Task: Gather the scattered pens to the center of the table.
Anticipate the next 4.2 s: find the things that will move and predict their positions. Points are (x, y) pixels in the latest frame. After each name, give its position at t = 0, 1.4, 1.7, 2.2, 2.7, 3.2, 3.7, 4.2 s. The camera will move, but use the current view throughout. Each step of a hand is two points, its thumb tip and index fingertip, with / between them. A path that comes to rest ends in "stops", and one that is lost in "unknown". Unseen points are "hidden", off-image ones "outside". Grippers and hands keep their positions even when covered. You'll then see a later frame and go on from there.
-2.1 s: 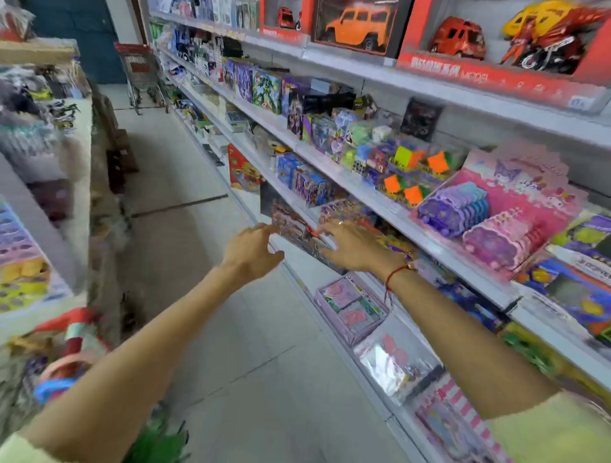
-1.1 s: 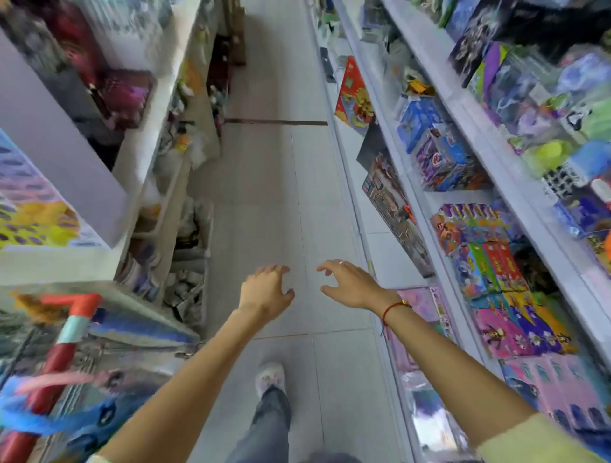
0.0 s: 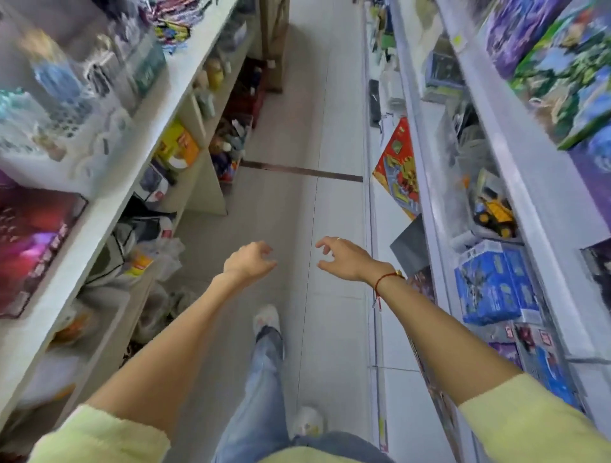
pile of assorted pens: (177, 17) (177, 17) (177, 17) (177, 17) (177, 17) (165, 10) (164, 20) (168, 19)
left hand: (274, 261)/(270, 249) (277, 50)/(270, 52) (263, 19)/(259, 23) outside outside outside outside outside
right hand: (317, 260)/(316, 242) (300, 45)/(298, 44) (285, 12)/(283, 14) outside outside outside outside outside

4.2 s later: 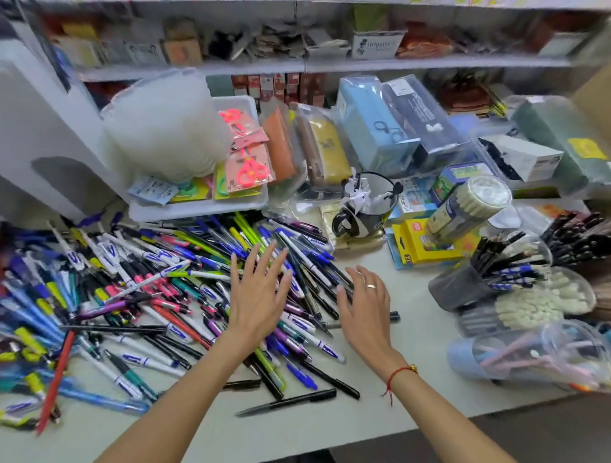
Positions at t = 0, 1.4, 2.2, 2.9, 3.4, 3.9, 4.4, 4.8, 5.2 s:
pile of assorted pens: (172, 310) (170, 304) (167, 309) (120, 321) (109, 318) (123, 317) (119, 319) (137, 302) (133, 304)
left hand: (290, 270)/(286, 246) (257, 247)/(267, 238) (273, 289)/(286, 277) (177, 451)/(221, 373) (193, 406)/(214, 351) (195, 359)/(206, 308) outside outside (40, 364)/outside
right hand: (342, 286)/(346, 270) (287, 265)/(291, 255) (318, 312)/(335, 306) (323, 460)/(346, 417) (270, 407)/(312, 338) (242, 366)/(284, 306) (172, 386)/(154, 340) (33, 430)/(34, 379) (109, 391)/(97, 356)

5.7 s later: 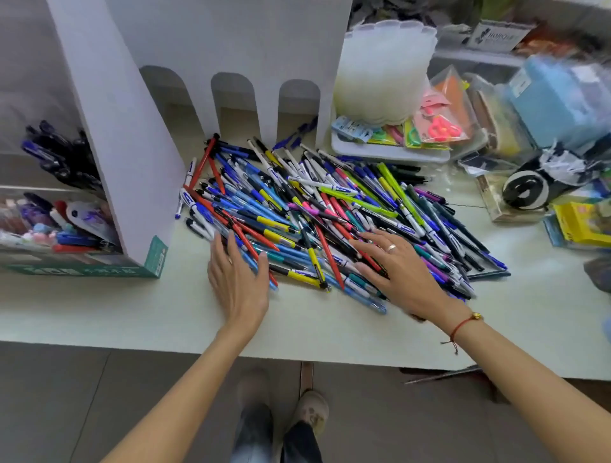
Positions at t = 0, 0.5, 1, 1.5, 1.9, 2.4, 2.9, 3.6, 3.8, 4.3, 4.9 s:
pile of assorted pens: (329, 224) (316, 226) (321, 216) (321, 216) (321, 216) (321, 216) (321, 216) (321, 216) (321, 216) (340, 228) (322, 236)
slim black pen: hidden (340, 413) (340, 413) (340, 413) (340, 413) (327, 414) (381, 438) (450, 337) (370, 239) hidden hidden
left hand: (262, 250)/(226, 228) (382, 326)/(394, 287) (403, 393)/(421, 378) (338, 417)/(340, 406) (317, 398)/(326, 384) (310, 400)/(317, 385) (349, 412)/(353, 397) (346, 308)/(347, 282) (280, 251)/(276, 228) (230, 176)/(215, 159) (232, 168)/(215, 150)
right hand: (356, 262)/(351, 239) (430, 325)/(456, 299) (449, 415)/(445, 391) (380, 455)/(377, 436) (343, 416)/(341, 400) (340, 424)/(339, 417) (386, 425)/(386, 420) (442, 307)/(441, 306) (387, 234)/(387, 235) (310, 181)/(307, 175) (288, 166)/(282, 144)

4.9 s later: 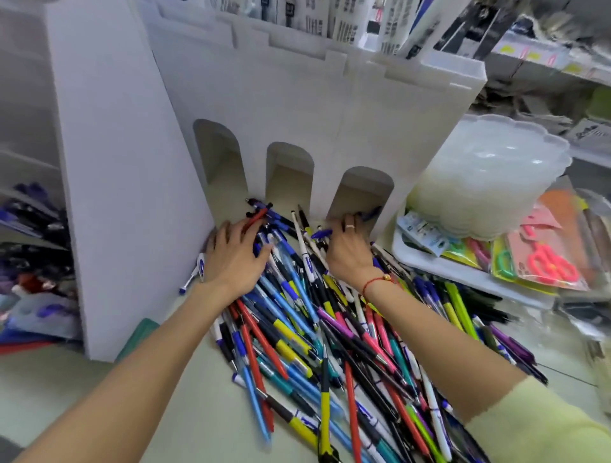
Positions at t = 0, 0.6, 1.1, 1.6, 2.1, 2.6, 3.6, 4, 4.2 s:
pile of assorted pens: (353, 339) (364, 360) (336, 364) (367, 380) (360, 369) (364, 376) (361, 373) (364, 380) (355, 370)
left hand: (268, 240)/(256, 213) (264, 257)/(271, 237) (243, 277)/(245, 246) (284, 273)/(251, 244) (264, 284)/(233, 257) (298, 295)/(277, 255) (296, 285)/(283, 257) (324, 295)/(296, 253) (339, 291)/(311, 240)
right hand: (334, 249)/(334, 221) (321, 257)/(319, 255) (259, 235)/(273, 220) (292, 264)/(287, 233) (325, 245)/(324, 233) (337, 276)/(325, 265) (319, 263)/(316, 250) (439, 322)/(436, 300) (513, 342)/(529, 329)

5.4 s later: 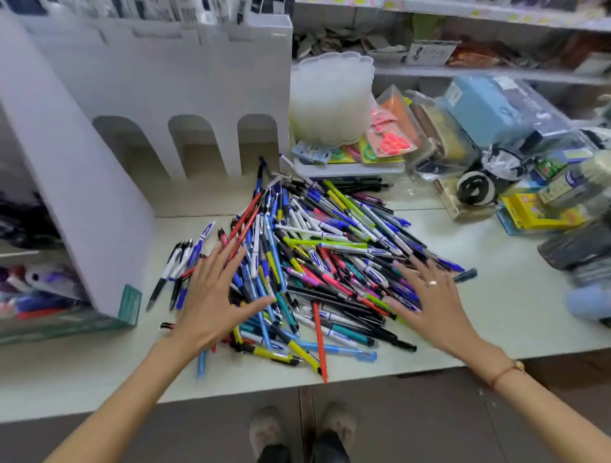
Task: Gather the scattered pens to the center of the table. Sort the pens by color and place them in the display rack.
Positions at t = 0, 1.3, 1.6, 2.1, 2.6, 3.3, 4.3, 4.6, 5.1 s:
pile of assorted pens: (305, 267) (309, 250) (310, 252) (320, 238) (315, 241) (310, 243) (320, 250) (317, 253) (322, 251)
lime green pen: (325, 244) (325, 244) (325, 244) (325, 244) (325, 244) (325, 244) (306, 211) (309, 193) (295, 190)
bunch of white pens with blue tips: hidden hidden hidden hidden hidden hidden (245, 225) (246, 224) (271, 184)
left hand: (273, 300)/(247, 241) (278, 325)/(270, 259) (229, 389)/(179, 306) (314, 308)/(259, 246) (295, 324)/(252, 263) (302, 338)/(291, 271) (278, 248)/(257, 214) (262, 225)/(255, 207) (300, 171)/(309, 182)
right hand: (387, 297)/(395, 261) (344, 334)/(358, 262) (385, 343)/(410, 284) (369, 311)/(390, 258) (395, 324)/(391, 265) (325, 257)/(318, 240) (320, 227)/(324, 211) (338, 213)/(336, 209) (299, 216)/(298, 188)

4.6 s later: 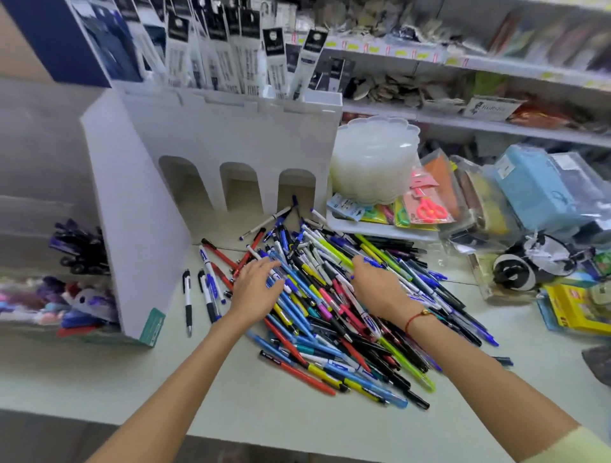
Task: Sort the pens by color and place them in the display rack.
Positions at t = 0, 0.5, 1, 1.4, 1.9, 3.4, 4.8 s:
lime green pen: (334, 252) (318, 253) (326, 249) (395, 223) (351, 196) outside outside
bunch of white pens with blue tips: (269, 270) (298, 242) (254, 260) (288, 302) (250, 262) outside outside
black pen with clear barrel: hidden hidden (376, 325) (324, 242) (273, 246) outside outside
white pen with blue tip: hidden hidden hidden (341, 277) (296, 284) outside outside
left hand: (284, 276)/(281, 255) (327, 236)/(334, 245) (255, 247)/(256, 253) (310, 274)/(311, 277) (247, 223)/(263, 244) outside outside
right hand: (360, 275)/(358, 270) (318, 278)/(323, 248) (322, 260)/(333, 272) (384, 221)/(372, 226) (338, 200)/(320, 214) outside outside

